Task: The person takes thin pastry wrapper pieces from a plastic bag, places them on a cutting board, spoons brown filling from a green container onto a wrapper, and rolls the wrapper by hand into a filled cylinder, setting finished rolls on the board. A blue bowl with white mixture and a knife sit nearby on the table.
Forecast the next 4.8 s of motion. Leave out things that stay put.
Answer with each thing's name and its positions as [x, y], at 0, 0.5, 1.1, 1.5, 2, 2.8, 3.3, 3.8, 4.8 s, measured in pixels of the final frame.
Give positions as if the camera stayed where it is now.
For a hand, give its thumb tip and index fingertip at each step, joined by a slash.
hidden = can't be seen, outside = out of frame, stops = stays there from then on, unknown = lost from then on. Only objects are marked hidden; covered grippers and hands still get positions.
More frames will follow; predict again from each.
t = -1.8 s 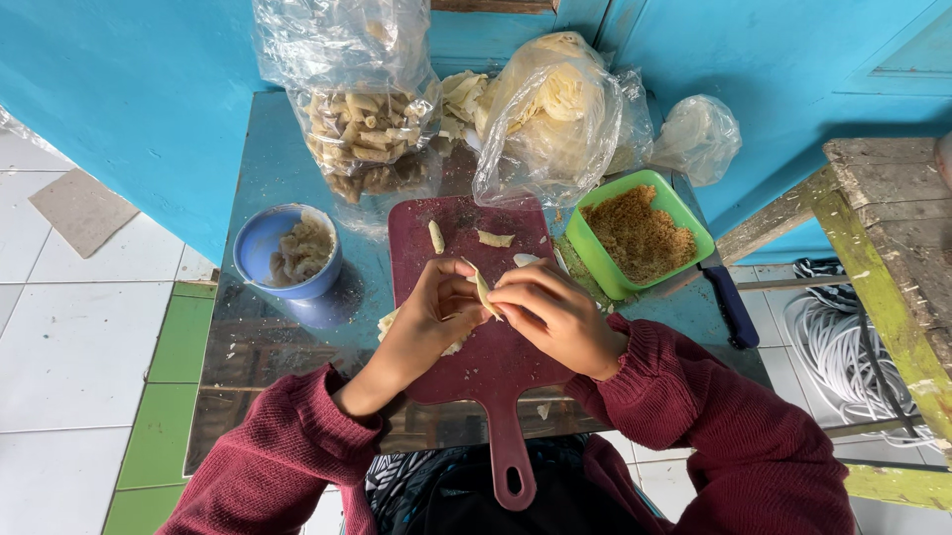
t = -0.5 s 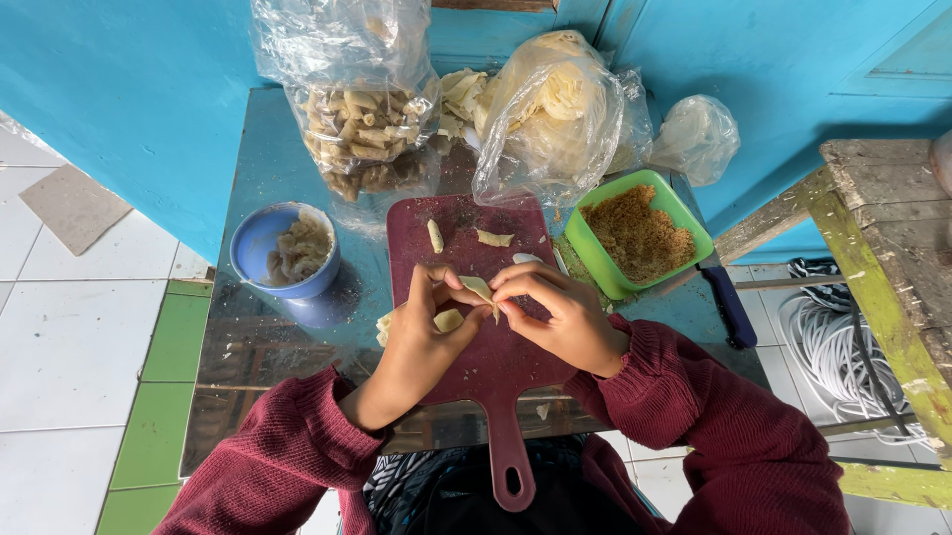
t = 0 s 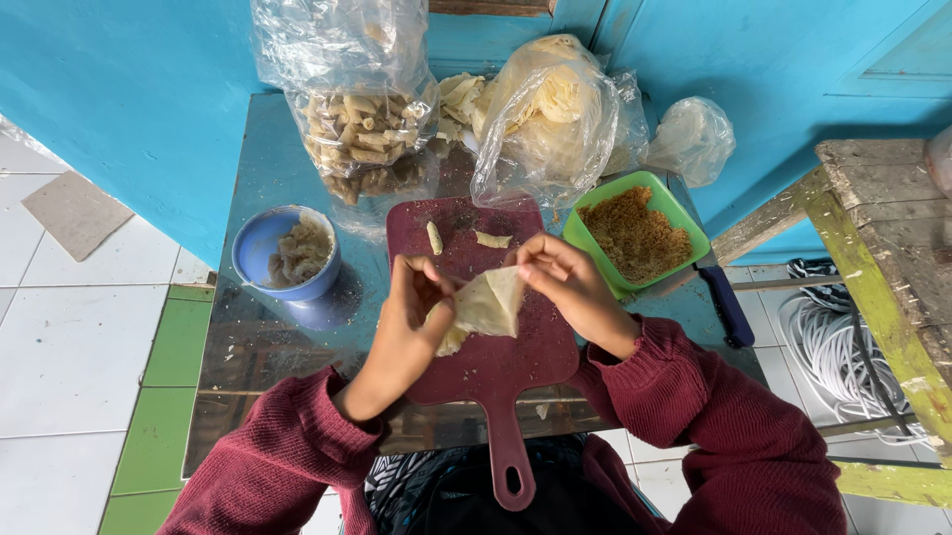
thin pastry wrapper: [504, 294] [549, 252] [522, 333] stops
thin pastry wrapper: [473, 308] [462, 283] [431, 326] [415, 325] stops
small white plastic spoon: [527, 261] [527, 261] [527, 261] [535, 274] [528, 266] [529, 303] [521, 312] [534, 264] [534, 305]
left hand: [448, 304]/[437, 280] [423, 288]/[420, 270] [402, 310]/[403, 298] [400, 321]/[381, 290] [489, 368]/[507, 346] stops
right hand: [522, 272]/[520, 268] [597, 229]/[593, 229] [529, 297]/[523, 290] [549, 284]/[551, 269] [542, 285]/[548, 275] [536, 302]/[549, 297] [529, 312]/[541, 305] [553, 279]/[556, 275] [543, 294]/[558, 291]

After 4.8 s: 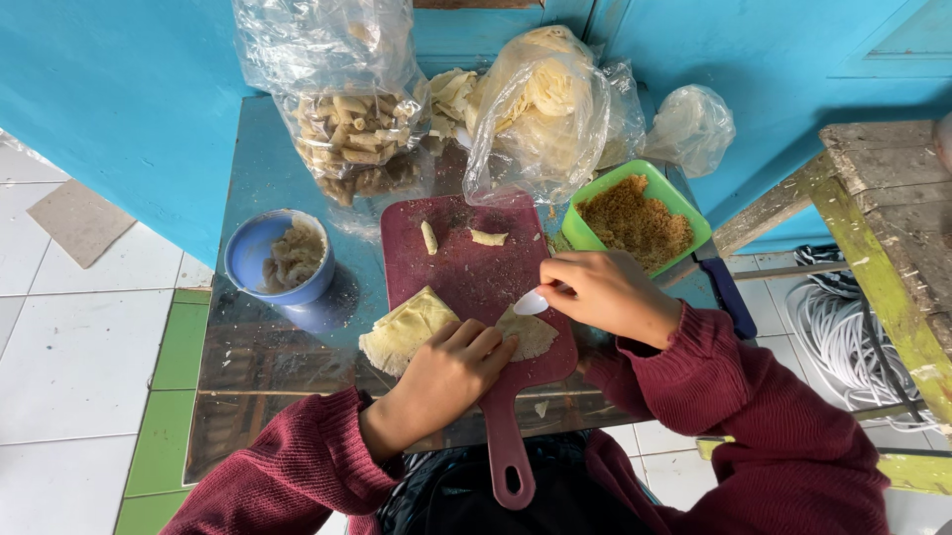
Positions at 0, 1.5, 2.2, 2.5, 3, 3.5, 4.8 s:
thin pastry wrapper: [527, 334] [525, 333] [523, 334] [523, 333] [521, 334] [502, 332] [518, 334]
small white plastic spoon: [534, 302] [520, 304] [537, 263] stops
left hand: [490, 366]/[511, 338] [499, 369]/[510, 342] [499, 345]/[484, 332] [498, 338]/[482, 336] [495, 338]/[488, 327] [508, 359]/[488, 316] [501, 349]/[506, 325]
right hand: [543, 290]/[558, 287] [543, 303]/[547, 305] [610, 229]/[608, 224] [608, 243]/[607, 231] [622, 229]/[622, 227] [510, 343]/[508, 334] [537, 333]/[544, 322]

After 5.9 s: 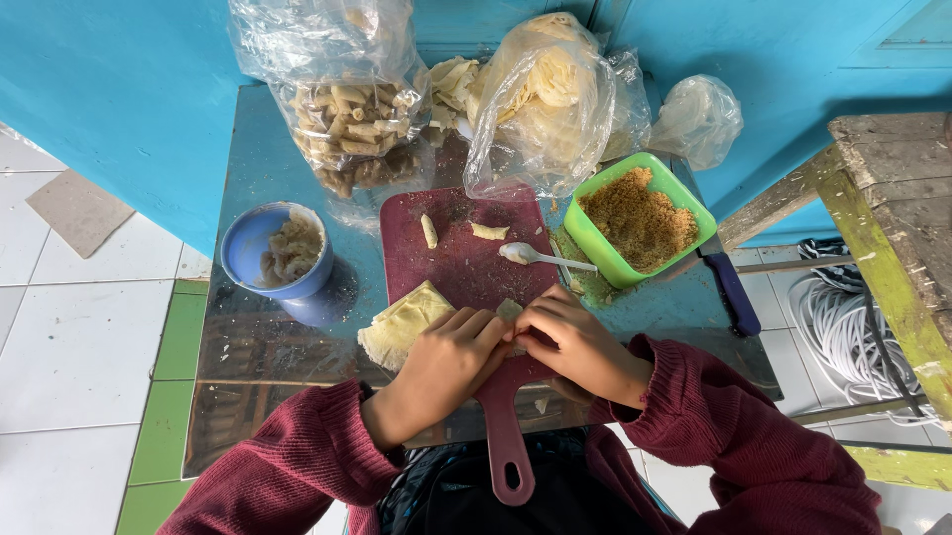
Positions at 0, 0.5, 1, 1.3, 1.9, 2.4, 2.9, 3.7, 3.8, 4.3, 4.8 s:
thin pastry wrapper: [510, 317] [513, 318] [512, 319] [511, 311] [515, 320] [515, 305] [501, 296] [480, 211] stops
thin pastry wrapper: [403, 322] [403, 322] [403, 322] [403, 322] [403, 322] [403, 322] [403, 322] [426, 331] [431, 332] [526, 349] [524, 345]
small white plastic spoon: [537, 257] [537, 257] [537, 257] [537, 257] [537, 257] [537, 257] [537, 257] [529, 253] [529, 253] [524, 256] [518, 298]
left hand: [508, 350]/[500, 332] [507, 344]/[497, 333] [506, 330]/[504, 321] [504, 339]/[504, 326] [501, 325]/[506, 308] [491, 326]/[507, 296] [406, 291]/[416, 270] [415, 324]/[408, 312] [420, 325]/[414, 310] [518, 322]/[515, 297] [490, 327]/[496, 312]
right hand: [521, 342]/[521, 332] [523, 365]/[519, 333] [522, 331]/[523, 322] [523, 343]/[519, 331] [523, 323]/[522, 312] [526, 318]/[522, 303] [524, 313]/[514, 288] [546, 254]/[538, 233] [550, 260]/[542, 241] [541, 268]/[541, 253] [554, 296]/[529, 296]

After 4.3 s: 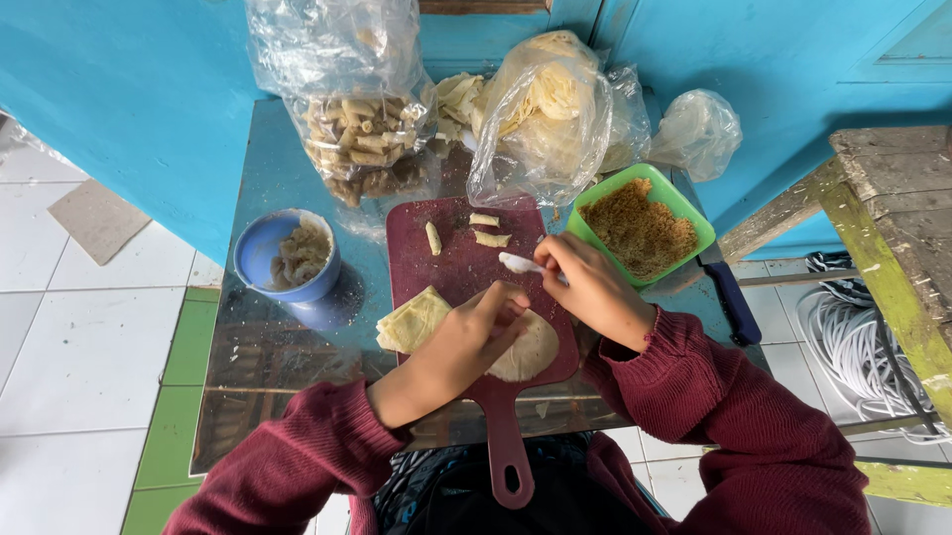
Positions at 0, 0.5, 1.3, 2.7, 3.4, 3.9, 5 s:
thin pastry wrapper: [524, 348] [522, 346] [525, 346] [514, 344] [515, 343] [502, 333] [503, 339]
small white plastic spoon: [527, 265] [521, 306] [533, 304] [530, 279] stops
left hand: [520, 330]/[518, 305] [493, 334]/[499, 319] [503, 355]/[486, 338] [480, 342]/[485, 328] [498, 358]/[487, 319] [512, 364]/[488, 317] [510, 368]/[486, 318]
right hand: [544, 277]/[544, 262] [557, 305]/[532, 304] [552, 318]/[530, 306] [634, 264]/[626, 250] [627, 245]/[627, 238] [517, 360]/[505, 346] [524, 347]/[528, 337]

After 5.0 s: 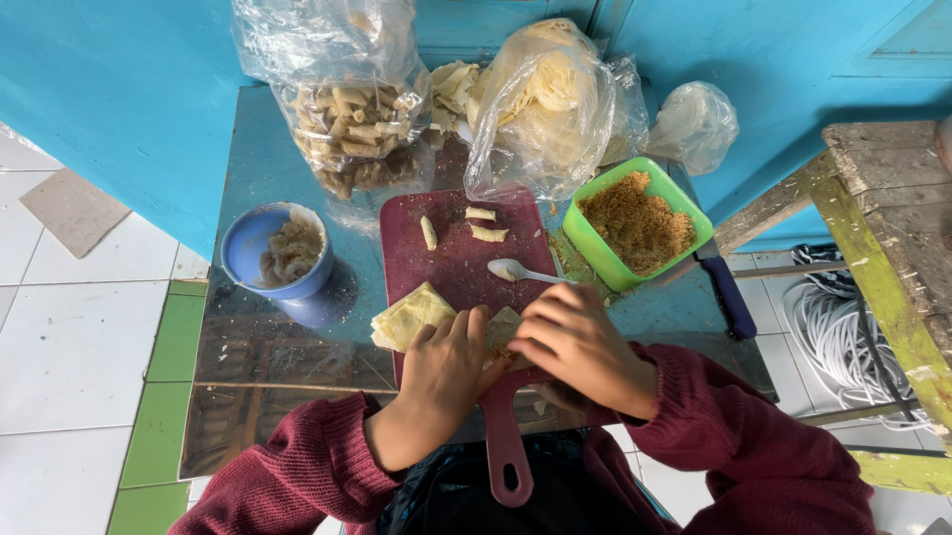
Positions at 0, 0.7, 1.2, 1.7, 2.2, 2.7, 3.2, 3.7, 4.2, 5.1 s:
left hand: [505, 363]/[481, 313] [490, 346]/[481, 325] [503, 372]/[484, 317] [514, 361]/[482, 313] [496, 351]/[479, 321] [505, 347]/[489, 328] [508, 355]/[504, 340] [506, 357]/[506, 346] [505, 360]/[496, 335] [487, 369]/[495, 354]
right hand: [520, 342]/[524, 333] [624, 230]/[624, 225] [507, 355]/[503, 347] [514, 350]/[509, 343] [653, 208]/[653, 206] [650, 224]/[657, 226] [540, 347]/[552, 333] [528, 346]/[529, 333] [525, 353]/[521, 346] [524, 382]/[515, 358]

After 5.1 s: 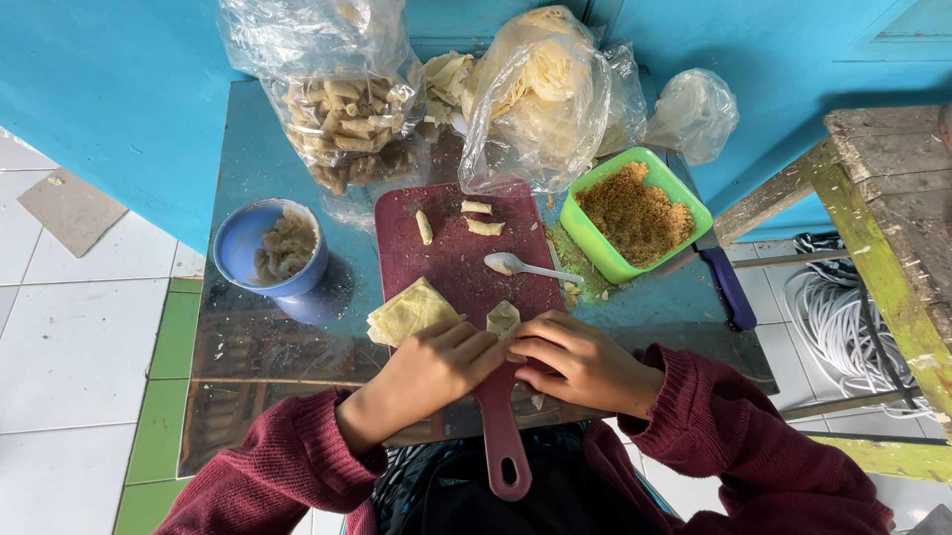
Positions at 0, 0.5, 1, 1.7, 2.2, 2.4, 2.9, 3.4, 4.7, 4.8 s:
thin pastry wrapper: [504, 322] [503, 323] [504, 319] [504, 316] [503, 311] [503, 309] [493, 302] [485, 289] [452, 186] [452, 186]
thin pastry wrapper: [411, 314] [411, 314] [411, 314] [411, 314] [411, 314] [411, 314] [411, 314] [440, 312] [387, 280] [378, 276]
left hand: [486, 363]/[494, 347] [499, 346]/[491, 339] [491, 360]/[495, 341] [491, 345]/[492, 332] [485, 345]/[495, 325] [483, 341]/[492, 317] [458, 302]/[471, 266] [435, 351]/[434, 304] [370, 268]/[366, 258] [357, 258]/[354, 246]
right hand: [523, 375]/[513, 352] [520, 344]/[515, 335] [518, 361]/[515, 345] [517, 344]/[512, 331] [519, 349]/[513, 327] [515, 340]/[512, 316] [524, 320]/[504, 287] [497, 294]/[491, 273] [462, 346]/[450, 337] [462, 346]/[449, 337]

